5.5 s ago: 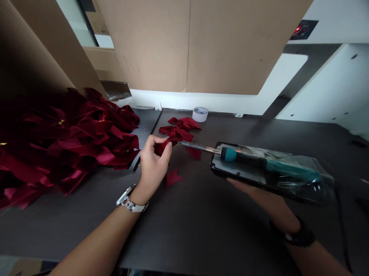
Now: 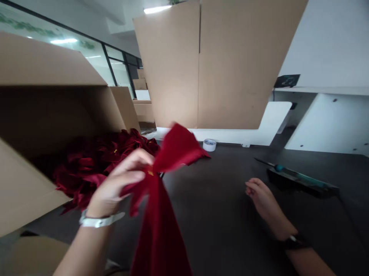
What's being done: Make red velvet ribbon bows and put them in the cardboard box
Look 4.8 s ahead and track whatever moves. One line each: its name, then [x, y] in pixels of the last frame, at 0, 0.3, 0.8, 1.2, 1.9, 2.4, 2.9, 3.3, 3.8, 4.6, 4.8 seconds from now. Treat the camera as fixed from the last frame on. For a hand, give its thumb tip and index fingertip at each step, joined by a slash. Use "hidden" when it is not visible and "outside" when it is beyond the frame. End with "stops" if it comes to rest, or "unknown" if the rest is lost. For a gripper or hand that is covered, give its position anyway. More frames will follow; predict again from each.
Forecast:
red velvet ribbon bow: [152, 174] [201, 207] [206, 207] stops
short red velvet ribbon strip: hidden hidden hidden hidden hidden [192, 154] [214, 162] [222, 195] stops
left hand: [151, 167]/[154, 164] [198, 198]/[202, 197] [198, 160]/[197, 159] [197, 159]/[197, 160] [196, 158]/[194, 159] [192, 148]/[191, 149] [208, 164]/[203, 164] [215, 186]/[208, 188] [219, 189]/[217, 190] [222, 191]/[220, 192] [224, 198]/[222, 193]
right hand: [247, 182]/[252, 183] [242, 182]/[244, 183] [234, 185]/[235, 183] [234, 185]/[235, 184] [234, 185]/[236, 184] [234, 186]/[235, 184] [228, 184]/[224, 186] [229, 188]/[230, 187] [229, 191]/[223, 180] [227, 193]/[228, 194] [227, 192]/[230, 194]

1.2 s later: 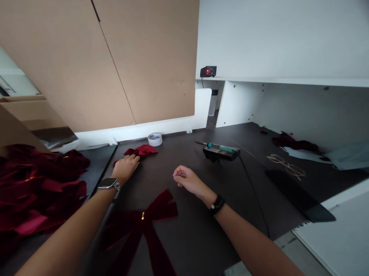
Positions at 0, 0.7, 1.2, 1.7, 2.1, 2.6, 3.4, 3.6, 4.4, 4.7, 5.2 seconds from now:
short red velvet ribbon strip: hidden hidden [129, 160] [145, 164] [157, 197] [158, 191] [158, 195] [159, 194] [160, 190] [161, 188] [162, 186]
left hand: [138, 163]/[139, 164] [136, 163]/[135, 164] [127, 153]/[127, 154] [138, 169]/[132, 172] [149, 191]/[142, 197] [155, 192]/[155, 193] [157, 193]/[158, 193] [161, 199]/[160, 194] [159, 195]/[160, 194] stops
right hand: [174, 179]/[175, 176] [175, 178]/[175, 177] [175, 178]/[175, 177] [164, 182]/[163, 184] [163, 187]/[167, 184] [166, 188]/[160, 179] [163, 192]/[165, 192] [164, 191]/[168, 191] [163, 189]/[173, 185] [164, 187]/[170, 178] [157, 191]/[161, 193]

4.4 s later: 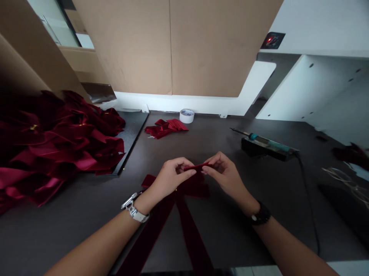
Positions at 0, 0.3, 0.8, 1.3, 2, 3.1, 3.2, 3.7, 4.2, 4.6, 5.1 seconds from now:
red velvet ribbon bow: [176, 190] [176, 190] [176, 190] [176, 190] [192, 192] [195, 183] [196, 184] [196, 180] [197, 177] [201, 180] [204, 185]
short red velvet ribbon strip: [197, 167] [198, 165] [201, 164] [200, 164] [201, 192] [203, 188] [201, 186] [200, 172] [200, 167] [199, 168] [199, 173]
left hand: [196, 171]/[194, 171] [195, 169]/[193, 170] [197, 169]/[196, 173] [196, 167]/[194, 170] [191, 198]/[193, 191] [195, 187]/[195, 180] [195, 186]/[196, 181] [196, 189]/[193, 177] [193, 183]/[193, 174] [196, 186]/[195, 183] [200, 189]/[204, 185]
right hand: [203, 167]/[211, 166] [204, 165]/[210, 158] [197, 167]/[197, 170] [197, 166]/[196, 167] [200, 197]/[202, 196] [203, 189]/[198, 189] [198, 190]/[196, 189] [196, 176]/[195, 178] [194, 171]/[194, 175] [197, 173]/[202, 176] [197, 178]/[198, 183]

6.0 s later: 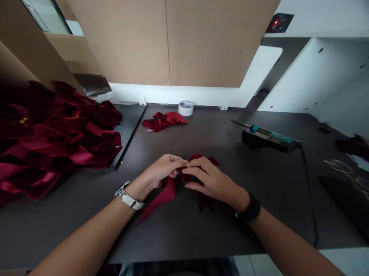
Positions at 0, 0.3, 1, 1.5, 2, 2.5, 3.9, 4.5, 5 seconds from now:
teal soldering iron taped to a black base: [269, 140] [269, 140] [269, 140] [269, 140] [269, 140] [269, 140] hidden [263, 143] [259, 163]
red velvet ribbon bow: [185, 171] [190, 171] [192, 169] [196, 168] [195, 167] [195, 167] [170, 146] [158, 139] [153, 137]
left hand: [191, 162]/[188, 170] [195, 167]/[193, 169] [192, 170]/[193, 172] [198, 173]/[195, 171] [196, 168]/[193, 170] [196, 166]/[193, 166] [169, 145]/[164, 148] [158, 138]/[154, 142] [151, 136]/[147, 139]
right hand: [188, 185]/[186, 176] [194, 173]/[193, 178] [191, 171]/[198, 168] [195, 173]/[198, 167] [196, 168]/[194, 164] [196, 167]/[198, 166] unknown

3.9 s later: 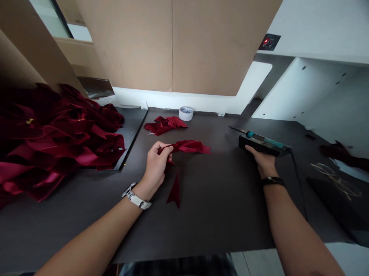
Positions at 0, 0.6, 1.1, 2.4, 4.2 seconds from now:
teal soldering iron taped to a black base: hidden [258, 147] [254, 165] [251, 164] [251, 164]
red velvet ribbon bow: [174, 149] [163, 141] [159, 140] [163, 140] [164, 138]
left hand: [173, 148]/[168, 150] [163, 141]/[159, 145] [157, 139]/[154, 142] [160, 140]/[156, 142] [162, 141]/[159, 140]

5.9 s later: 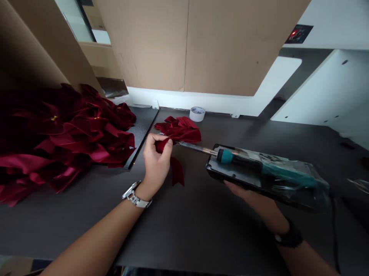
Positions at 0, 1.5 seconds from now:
red velvet ribbon bow: [172, 143] [217, 191]
left hand: [169, 140]/[166, 141] [212, 205]/[217, 198]

